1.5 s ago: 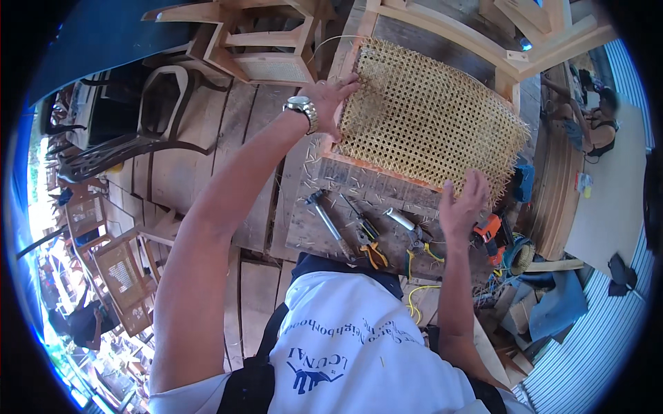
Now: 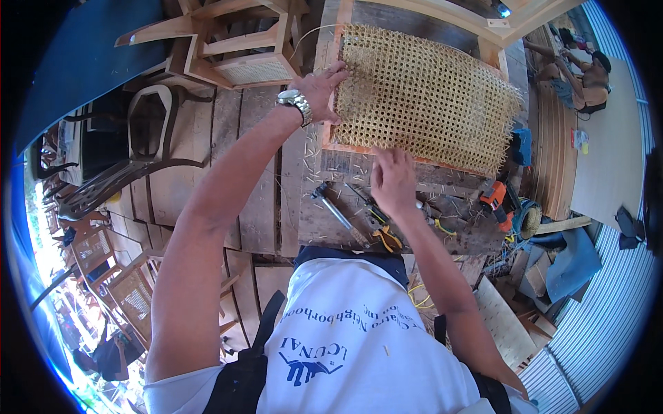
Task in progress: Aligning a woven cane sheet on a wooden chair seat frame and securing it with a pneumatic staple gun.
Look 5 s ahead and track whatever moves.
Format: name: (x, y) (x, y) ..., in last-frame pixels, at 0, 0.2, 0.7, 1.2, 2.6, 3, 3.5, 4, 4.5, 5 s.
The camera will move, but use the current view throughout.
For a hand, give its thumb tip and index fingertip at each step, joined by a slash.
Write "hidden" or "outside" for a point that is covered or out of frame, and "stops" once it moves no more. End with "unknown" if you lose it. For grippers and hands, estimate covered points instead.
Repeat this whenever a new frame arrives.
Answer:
left hand: (335, 123)/(346, 72) (334, 122)/(346, 71) (335, 123)/(347, 71) (332, 121)/(345, 71) (329, 122)/(340, 72) (330, 123)/(340, 72) (329, 122)/(340, 73) (328, 122)/(340, 72) (325, 122)/(337, 72) (319, 121)/(331, 70)
right hand: (374, 163)/(371, 144) (351, 164)/(346, 139) (341, 166)/(337, 137) (376, 190)/(381, 167) (488, 216)/(502, 201) (488, 214)/(499, 203) (488, 215)/(497, 204) (486, 215)/(497, 203) (483, 217)/(495, 204) (494, 182)/(507, 176)

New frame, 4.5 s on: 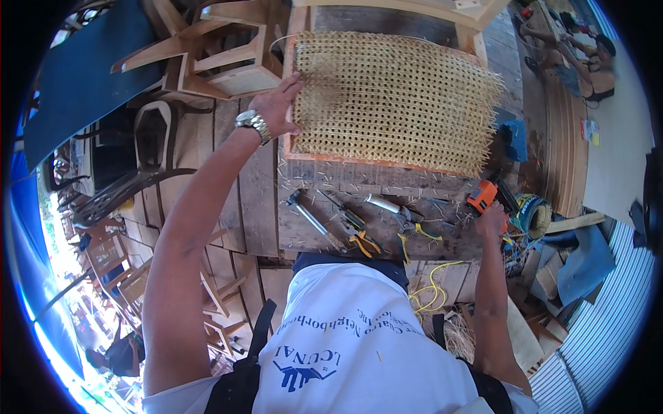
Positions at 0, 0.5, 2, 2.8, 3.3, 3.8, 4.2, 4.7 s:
left hand: (294, 131)/(301, 81) (289, 131)/(295, 80) (328, 149)/(301, 123) (322, 146)/(308, 133) (352, 166)/(349, 146) (346, 167)/(359, 147) (339, 166)/(333, 141) (342, 173)/(332, 143)
right hand: (480, 218)/(493, 204) (484, 181)/(500, 174) (463, 147)/(482, 143) (401, 171)/(417, 141) (373, 180)/(380, 150) (367, 172)/(377, 148) stops

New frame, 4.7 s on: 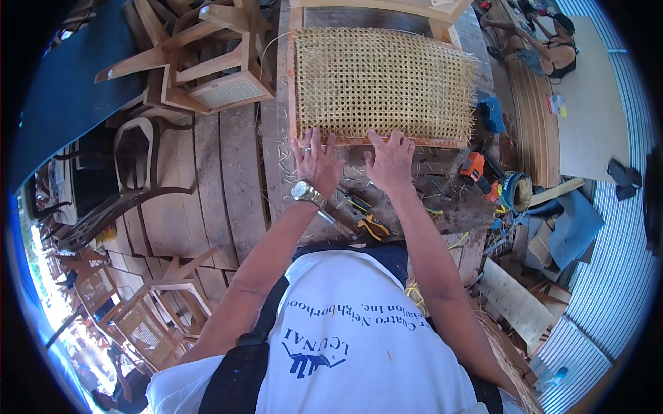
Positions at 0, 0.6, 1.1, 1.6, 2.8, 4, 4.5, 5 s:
left hand: (342, 162)/(330, 134) (353, 151)/(356, 134) (355, 154)/(375, 135) (398, 160)/(401, 137) (405, 158)/(415, 139) (406, 154)/(410, 136) (410, 155)/(413, 140) (413, 155)/(414, 142)
right hand: (370, 155)/(373, 132) (371, 164)/(369, 136) (446, 131)/(465, 118) (446, 131)/(461, 133) (425, 155)/(424, 136) (421, 157)/(421, 140) (423, 154)/(424, 145) (422, 154)/(424, 146)

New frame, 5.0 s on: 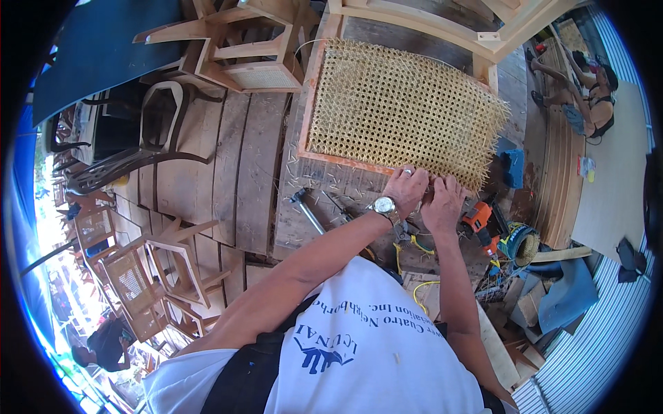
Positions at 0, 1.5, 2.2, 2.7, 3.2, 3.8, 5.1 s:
left hand: (419, 190)/(424, 177) (411, 190)/(423, 175) (407, 185)/(423, 174) (410, 186)/(423, 173) (412, 185)/(434, 175) (416, 182)/(428, 172) (456, 131)/(464, 108)
right hand: (429, 191)/(433, 184) (424, 196)/(435, 178) (428, 206)/(442, 184) (394, 254)/(413, 235) (439, 203)/(444, 185) (440, 239)/(451, 232) (428, 197)/(439, 178)

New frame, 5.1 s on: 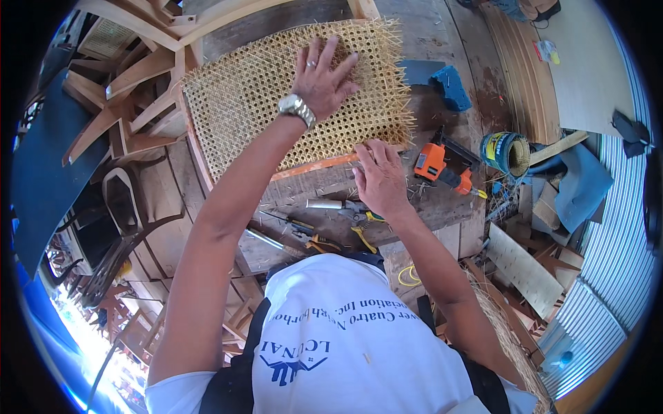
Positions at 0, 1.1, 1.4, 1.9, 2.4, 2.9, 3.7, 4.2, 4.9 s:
left hand: (356, 85)/(354, 55) (346, 161)/(346, 138) (344, 165)/(342, 142) (341, 171)/(326, 145) (330, 100)/(311, 72) (290, 107)/(264, 83) (214, 179)/(209, 175) (216, 186)/(221, 188) (206, 198)/(223, 189)
right hand: (357, 171)/(358, 147) (365, 158)/(367, 134) (365, 158)/(366, 134) (367, 160)/(369, 138) (356, 169)/(369, 144) (359, 159)/(370, 143) (402, 135)/(419, 127) (409, 127)/(417, 131) (409, 128)/(418, 131)

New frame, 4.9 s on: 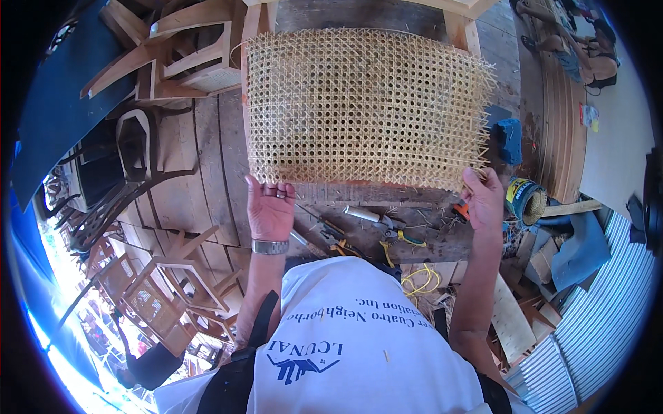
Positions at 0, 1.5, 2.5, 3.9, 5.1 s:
left hand: (246, 178)/(265, 172) (380, 207)/(382, 175) (373, 200)/(375, 168) (277, 145)/(269, 148) (267, 144)/(262, 147)
right hand: (468, 170)/(474, 174) (453, 165)/(466, 168) (456, 168)/(477, 163) (376, 205)/(385, 172) (380, 200)/(382, 170)

